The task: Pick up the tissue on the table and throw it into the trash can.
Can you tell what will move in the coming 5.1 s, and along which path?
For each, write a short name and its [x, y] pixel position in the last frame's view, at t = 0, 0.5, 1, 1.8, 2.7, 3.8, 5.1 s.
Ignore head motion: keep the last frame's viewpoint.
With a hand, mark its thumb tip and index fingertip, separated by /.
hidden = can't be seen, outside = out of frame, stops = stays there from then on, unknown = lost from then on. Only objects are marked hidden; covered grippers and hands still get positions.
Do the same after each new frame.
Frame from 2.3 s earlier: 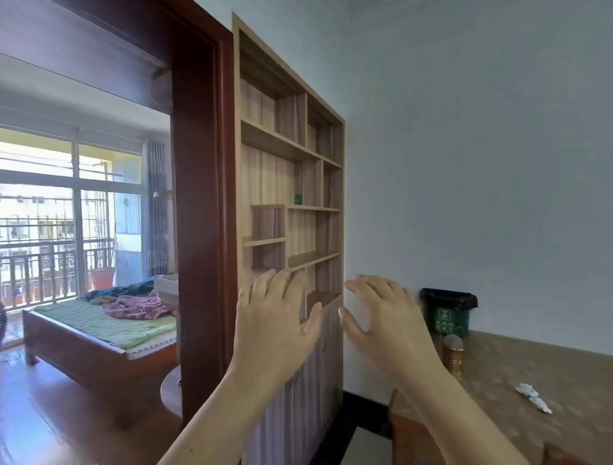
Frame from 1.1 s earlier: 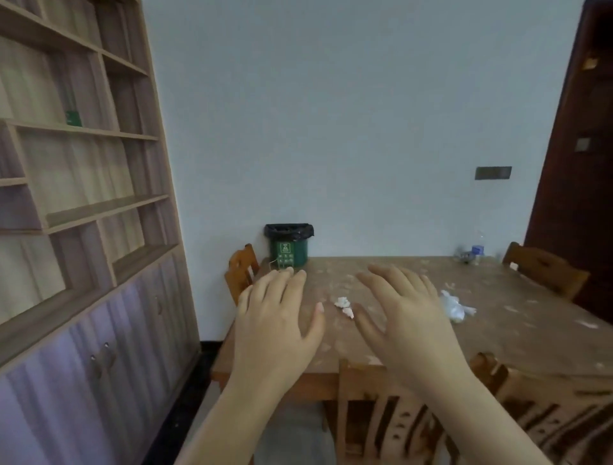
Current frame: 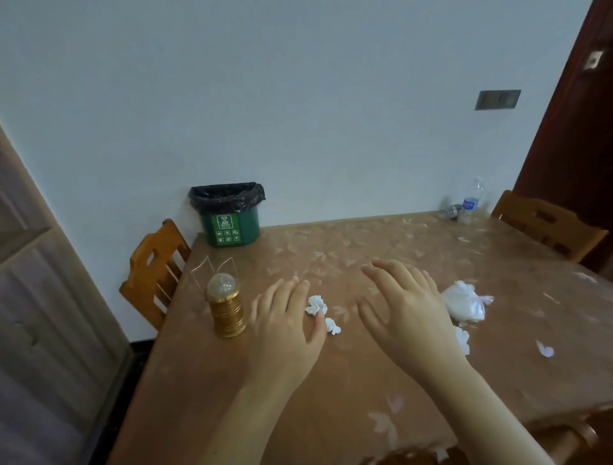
long crumpled white tissue: [316, 306] [316, 306] [316, 306] [319, 308] [310, 320] outside outside
small crumpled white tissue: [332, 327] [332, 327] [332, 327] [329, 326] [342, 333] outside [25, 270]
left hand: [316, 310]/[306, 287] [328, 286]/[319, 276] [317, 303]/[314, 301] [316, 321]/[318, 317] [311, 330]/[314, 329] outside outside
right hand: [362, 293]/[364, 270] [353, 279]/[352, 271] [339, 312]/[342, 310] [328, 325]/[329, 323] [343, 338]/[344, 334] outside [25, 276]/[24, 268]

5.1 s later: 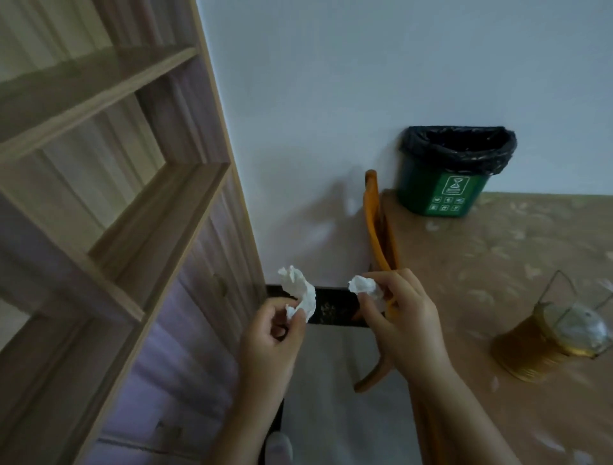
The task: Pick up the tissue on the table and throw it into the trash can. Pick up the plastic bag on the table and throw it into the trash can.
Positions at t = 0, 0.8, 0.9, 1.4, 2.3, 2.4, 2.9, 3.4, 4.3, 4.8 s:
long crumpled white tissue: [300, 292] [348, 166] [364, 155] [416, 125] hidden hidden hidden hidden hidden hidden
small crumpled white tissue: [364, 286] [387, 164] [400, 156] [446, 142] [454, 134] [454, 134] hidden hidden hidden hidden
left hand: [305, 309]/[305, 305] [348, 179]/[348, 174] [363, 167]/[363, 163] [411, 136]/[413, 131] [430, 138]/[429, 139] [428, 139]/[427, 141] [428, 139]/[429, 139] [450, 170]/[459, 169] outside unknown
right hand: [361, 293]/[361, 281] [383, 169]/[385, 161] [396, 161]/[400, 153] [442, 147]/[445, 139] [453, 131]/[457, 133] [452, 133]/[457, 134] [448, 148]/[461, 144] [459, 188]/[477, 187] outside unknown

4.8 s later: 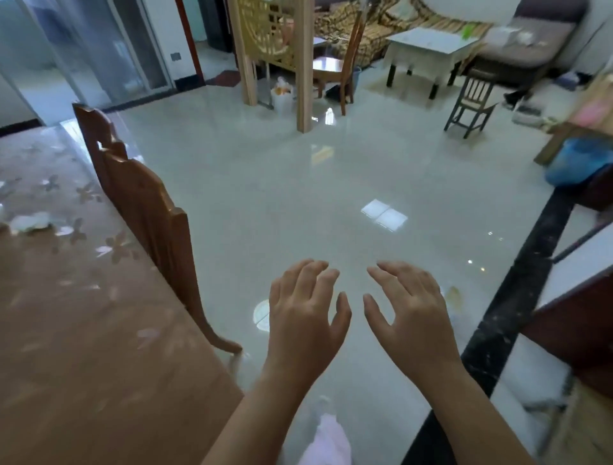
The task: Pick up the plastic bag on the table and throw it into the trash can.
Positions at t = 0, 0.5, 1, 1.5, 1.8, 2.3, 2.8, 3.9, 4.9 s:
wide crumpled white tissue: [30, 222] [30, 222] [30, 222] [30, 222] [30, 222] [30, 222] [30, 222] [21, 221] [21, 211]
left hand: [338, 290]/[332, 273] [339, 160]/[333, 154] [306, 88]/[298, 86] [237, 77]/[227, 78] [183, 64]/[173, 69] [122, 65]/[112, 72] [65, 84]/[53, 91] [28, 215]/[18, 230] [24, 211]/[18, 216]
right hand: [370, 291]/[373, 270] [356, 156]/[357, 148] [321, 81]/[317, 77] [246, 69]/[241, 66] [191, 59]/[186, 57] [127, 60]/[121, 60] [65, 72]/[50, 75] outside outside

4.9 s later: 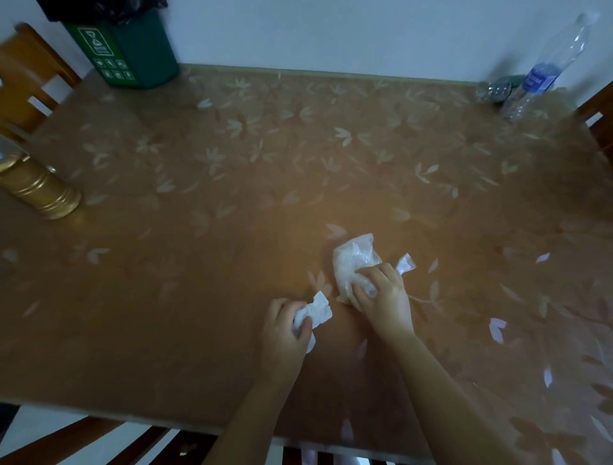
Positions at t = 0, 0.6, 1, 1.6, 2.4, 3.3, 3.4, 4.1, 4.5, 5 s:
wide crumpled white tissue: [313, 314] [318, 352] outside outside hidden outside outside outside outside outside
knotted white plastic bag: [357, 268] [368, 297] [346, 346] outside outside outside outside outside outside outside
left hand: [305, 318]/[308, 308] [309, 357]/[303, 338] outside/[233, 454] outside unknown
right hand: [354, 285]/[356, 276] [370, 312]/[370, 300] [353, 374]/[349, 355] outside outside outside outside outside outside outside

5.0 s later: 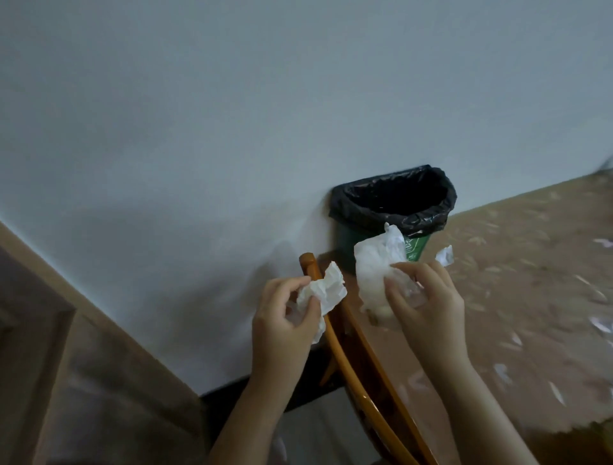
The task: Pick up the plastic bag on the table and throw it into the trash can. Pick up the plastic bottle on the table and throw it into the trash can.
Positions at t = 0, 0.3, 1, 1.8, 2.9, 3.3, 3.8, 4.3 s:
wide crumpled white tissue: [324, 293] [297, 222] [343, 175] [385, 194] hidden hidden hidden hidden
knotted white plastic bag: [381, 271] [354, 207] [401, 161] [391, 215] [391, 215] [391, 215] hidden hidden
left hand: [319, 294]/[312, 280] [290, 220]/[289, 213] [336, 174]/[336, 168] [382, 187]/[382, 182] [364, 228]/[372, 217] [390, 267]/[401, 253] outside/[600, 443] unknown
right hand: [388, 283]/[390, 270] [358, 214]/[361, 205] [404, 165]/[409, 158] [408, 210]/[415, 211] [382, 238]/[399, 231] [408, 288]/[432, 275] outside unknown

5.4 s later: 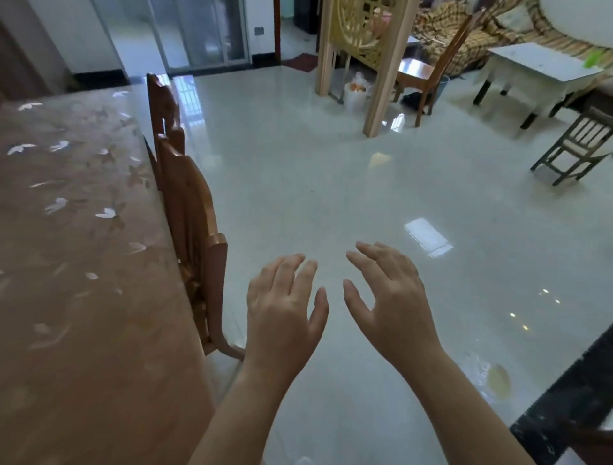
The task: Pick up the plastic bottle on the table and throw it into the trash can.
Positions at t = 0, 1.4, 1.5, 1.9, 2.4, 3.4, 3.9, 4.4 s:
left hand: [318, 284]/[308, 261] [239, 60]/[230, 60] [237, 55]/[229, 56] [223, 16]/[217, 17] [166, 5]/[160, 6] outside outside outside
right hand: [349, 277]/[352, 255] [252, 52]/[250, 49] [247, 46]/[246, 44] [234, 11]/[233, 10] [174, 0]/[172, 0] outside outside outside

